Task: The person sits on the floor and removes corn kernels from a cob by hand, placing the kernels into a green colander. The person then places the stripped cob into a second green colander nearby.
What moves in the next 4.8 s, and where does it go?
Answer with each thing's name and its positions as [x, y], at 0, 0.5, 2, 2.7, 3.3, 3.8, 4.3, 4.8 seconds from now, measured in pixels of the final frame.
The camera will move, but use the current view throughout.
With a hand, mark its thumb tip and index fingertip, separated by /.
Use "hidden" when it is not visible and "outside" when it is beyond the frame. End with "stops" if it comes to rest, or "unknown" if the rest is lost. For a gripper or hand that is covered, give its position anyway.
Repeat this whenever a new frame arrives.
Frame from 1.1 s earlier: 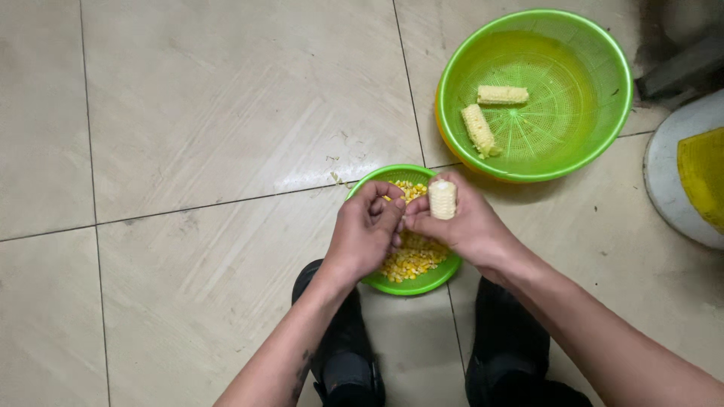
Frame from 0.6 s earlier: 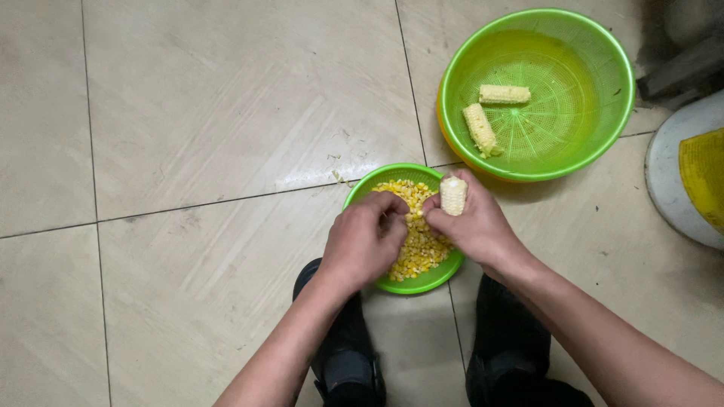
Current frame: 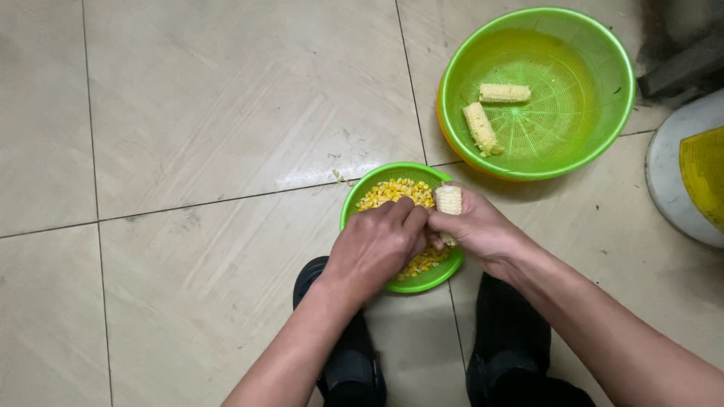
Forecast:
pale stripped corn cob: [448, 207] [569, 129] [437, 203] [442, 205] [448, 199] [441, 208] [573, 118] [563, 139]
left hand: [419, 228]/[411, 225] [404, 222]/[395, 226] [427, 218]/[422, 218] [418, 213]/[417, 210] [413, 214]/[412, 213] [419, 229]/[415, 227] [388, 220]/[387, 221] [398, 218]/[398, 218]
right hand: [418, 224]/[425, 211] [518, 137]/[547, 128] [441, 163]/[406, 185] [448, 167]/[421, 187] [415, 214]/[424, 197] [415, 230]/[420, 208] [536, 121]/[560, 110] [534, 129]/[542, 130]

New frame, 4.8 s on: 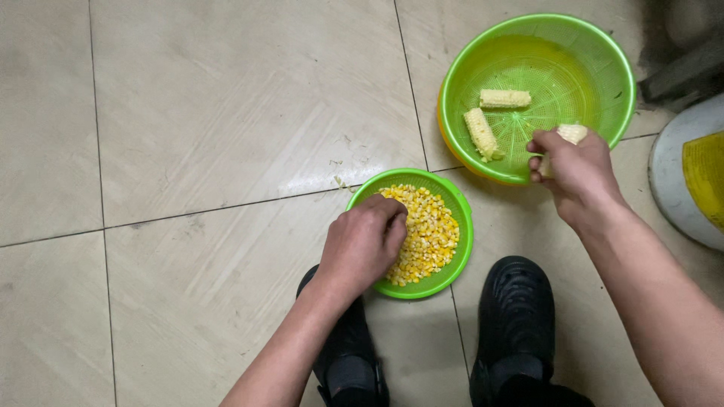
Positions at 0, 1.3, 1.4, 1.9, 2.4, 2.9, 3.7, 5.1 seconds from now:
pale stripped corn cob: [565, 142] [439, 200] [441, 200] [443, 202] [434, 202] [433, 200] [448, 204] [449, 178]
left hand: [399, 222]/[399, 222] [423, 222]/[423, 224] [425, 222]/[426, 222] [418, 225]/[425, 220] [422, 223]/[418, 225] [419, 222]/[415, 228] [411, 214]/[407, 211] [409, 200]/[409, 202]
right hand: [535, 132]/[543, 133] [434, 167]/[404, 186] [436, 163]/[405, 183] [448, 169]/[424, 183] [435, 168]/[411, 178] [437, 168]/[429, 176] [412, 213]/[422, 201] [414, 208]/[419, 184]

